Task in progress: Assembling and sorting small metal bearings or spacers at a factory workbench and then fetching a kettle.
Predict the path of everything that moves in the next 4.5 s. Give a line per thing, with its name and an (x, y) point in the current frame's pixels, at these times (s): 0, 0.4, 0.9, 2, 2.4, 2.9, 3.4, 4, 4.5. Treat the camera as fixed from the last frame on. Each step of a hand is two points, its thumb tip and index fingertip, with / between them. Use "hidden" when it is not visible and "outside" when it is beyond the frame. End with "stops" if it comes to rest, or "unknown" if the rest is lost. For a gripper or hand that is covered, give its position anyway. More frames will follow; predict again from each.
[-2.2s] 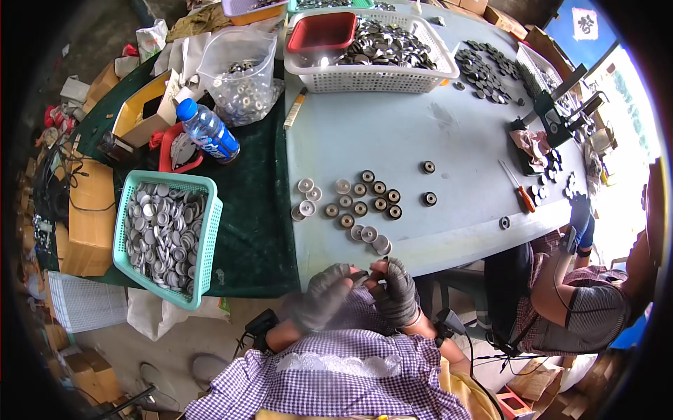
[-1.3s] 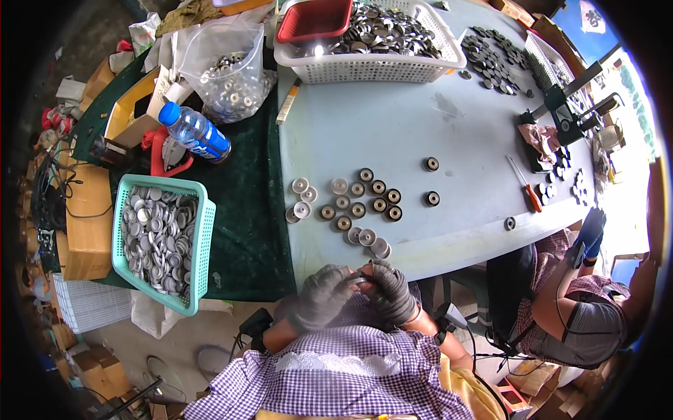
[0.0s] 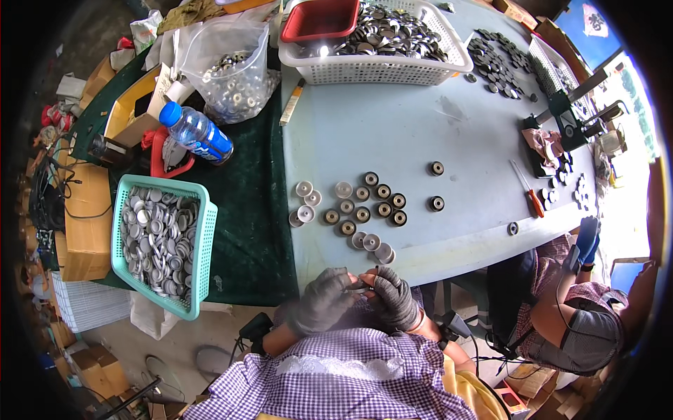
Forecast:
dark metal ring shell: (357, 282) (356, 284) (365, 270) (384, 252) (417, 249) stops
grey round cap: (361, 286) (359, 287) (370, 274) (418, 243) (441, 235) (442, 260) (391, 280) (381, 293) (429, 238)
dark metal ring shell: (436, 203) (436, 203) (436, 203) (436, 203) (434, 204) (414, 235) (385, 275) (378, 293) (428, 239)
left hand: (356, 296)/(354, 278) (351, 294)/(350, 279) (363, 283)/(359, 264) (380, 255)/(380, 241) (432, 202)/(427, 189) (414, 242)/(417, 231) (374, 278)/(382, 267) (378, 300)/(376, 284) (356, 277)/(354, 254)
right hand: (366, 293)/(364, 277) (363, 294)/(361, 279) (377, 279)/(374, 266) (415, 252)/(425, 233) (439, 247)/(444, 233) (431, 272)/(437, 262) (393, 287)/(398, 280) (386, 299)/(390, 285) (434, 240)/(437, 235)

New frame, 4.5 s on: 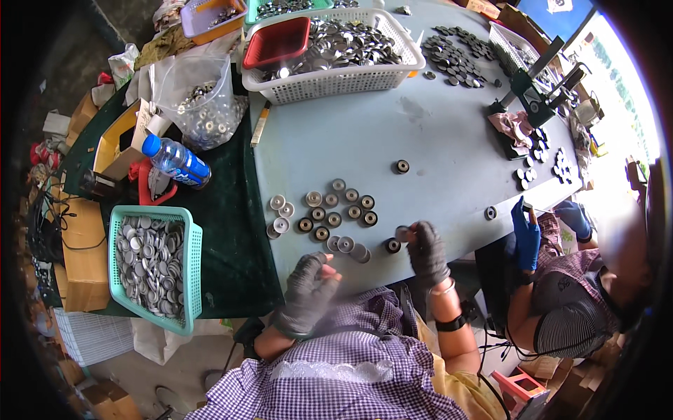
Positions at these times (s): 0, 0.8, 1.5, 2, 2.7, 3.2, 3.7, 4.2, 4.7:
dark metal ring shell: (392, 246) (392, 246) (391, 246) (363, 265) (353, 280) (352, 284) (352, 282) (356, 253) (359, 230)
grey round cap: (403, 233) (456, 192) stops
dark metal ring shell: (403, 234) (456, 193) stops
grey round cap: (345, 245) (382, 252) (412, 258) (366, 273) (356, 283) (355, 285) (355, 284) (342, 270) (355, 277)
left hand: (336, 278)/(330, 257) (326, 252)/(324, 242) (389, 250)/(391, 236) (354, 270)/(361, 260) (354, 289)/(351, 275) (355, 292)/(350, 277) (353, 295)/(352, 278) (328, 275)/(336, 275) (332, 237)/(322, 226)
right hand: (409, 235)/(411, 230) (351, 253)/(348, 243) (414, 266)/(418, 255) (374, 278)/(374, 271) (363, 291)/(363, 271) (353, 290)/(354, 279) (358, 290)/(360, 273) (354, 289)/(355, 281) (357, 282)/(357, 275)

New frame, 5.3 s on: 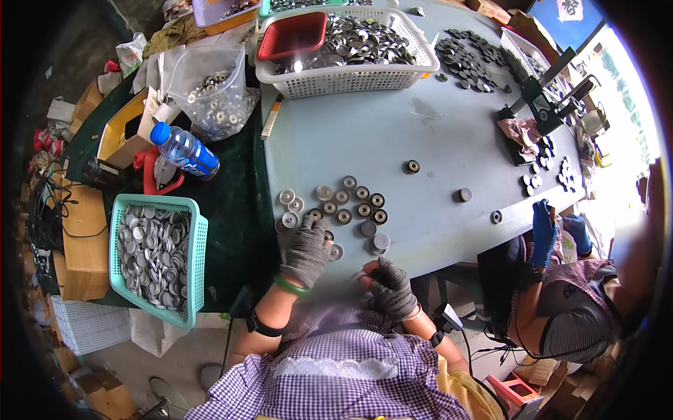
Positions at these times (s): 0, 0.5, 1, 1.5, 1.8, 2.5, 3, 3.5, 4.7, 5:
dark metal ring shell: (368, 228) (368, 228) (368, 228) (368, 228) (368, 228) (368, 228) (368, 228) (368, 228) (347, 261) (349, 267)
grey round cap: (360, 275) (356, 277) (349, 283) (348, 279) (347, 278) (351, 277) (428, 226) stops
dark metal ring shell: (328, 236) (320, 243) (340, 270) (346, 276) (345, 276) (350, 276) (428, 227) stops
grey round cap: (335, 252) (335, 252) (335, 252) (335, 252) (335, 252) (335, 252) (335, 252) (336, 247) (348, 273) (349, 275)
left hand: (328, 241)/(323, 222) (323, 249)/(318, 232) (335, 273)/(340, 265) (340, 280)/(344, 273) (349, 287)/(346, 277) (353, 282)/(347, 274) (312, 244)/(311, 236) (284, 224)/(279, 214) (338, 262)/(348, 255) (344, 274)/(349, 263)
right hand: (363, 282)/(366, 272) (363, 283)/(365, 273) (355, 290)/(357, 281) (355, 287)/(359, 279) (352, 287)/(351, 272) (358, 283)/(356, 275) (434, 223)/(435, 213) (345, 256)/(341, 244) (358, 277)/(361, 268) (358, 277)/(362, 269)

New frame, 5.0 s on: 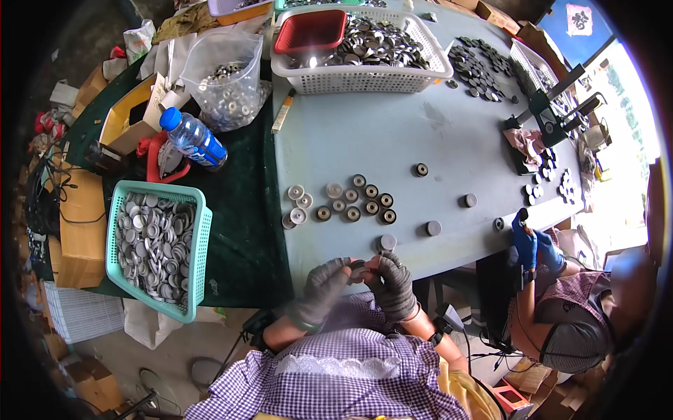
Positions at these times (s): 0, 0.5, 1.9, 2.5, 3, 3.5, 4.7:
right hand: (365, 275)/(370, 268) (363, 281)/(361, 265) (361, 276)/(359, 268) (364, 275)/(361, 267) (357, 278)/(358, 267) (357, 279)/(357, 267) (496, 175)/(496, 177)

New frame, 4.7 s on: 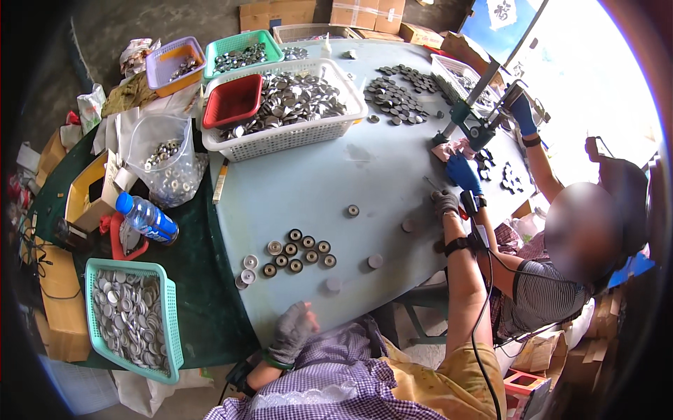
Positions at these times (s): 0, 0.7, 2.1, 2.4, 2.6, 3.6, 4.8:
dark metal ring shell: (269, 270) (269, 270) (301, 301) (308, 310) (313, 314) stops
grey round cap: (333, 283) (333, 283) (327, 305) (313, 316) stops
left hand: (310, 318)/(309, 305) (312, 317)/(314, 312) (298, 301)/(297, 292) (302, 312)/(309, 304) (312, 320)/(315, 310) stops
right hand: (435, 192)/(436, 194) (403, 253)/(403, 248) (332, 308)/(332, 297) (321, 316)/(320, 309) (319, 318)/(321, 306) stops

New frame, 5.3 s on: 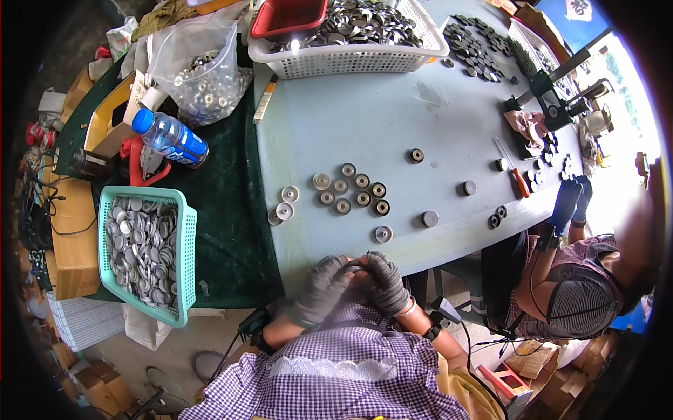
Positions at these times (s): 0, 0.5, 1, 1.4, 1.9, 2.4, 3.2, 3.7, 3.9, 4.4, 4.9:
dark metal ring shell: (353, 268) (353, 267) (354, 265) (370, 271) (431, 218) stops
grey round cap: (354, 269) (354, 268) (355, 266) (370, 270) (430, 216) stops
grey round cap: (383, 234) (383, 234) (383, 234) (383, 234) (383, 234) (388, 233) hidden hidden hidden (341, 261) (349, 265)
dark metal ring shell: (340, 186) (340, 186) (340, 186) (340, 186) (340, 186) (343, 189) (333, 231) (331, 243) (330, 247) (328, 259) (346, 266)
left hand: (352, 273)/(351, 260) (352, 273)/(350, 262) (353, 272)/(350, 261) (345, 271)/(344, 256) (342, 267)/(344, 255) (347, 210)/(344, 194) (339, 235)/(338, 214) (338, 251)/(337, 244) (339, 253)/(339, 247) (336, 260)/(336, 253) (345, 271)/(343, 258)
right hand: (355, 286)/(355, 266) (358, 274)/(359, 264) (357, 272)/(358, 263) (373, 267)/(373, 257) (429, 228)/(435, 210) (387, 248)/(391, 228) (359, 243)/(360, 237) (335, 256)/(337, 239) (334, 257)/(336, 241) (349, 256)/(343, 251) (355, 277)/(352, 265)

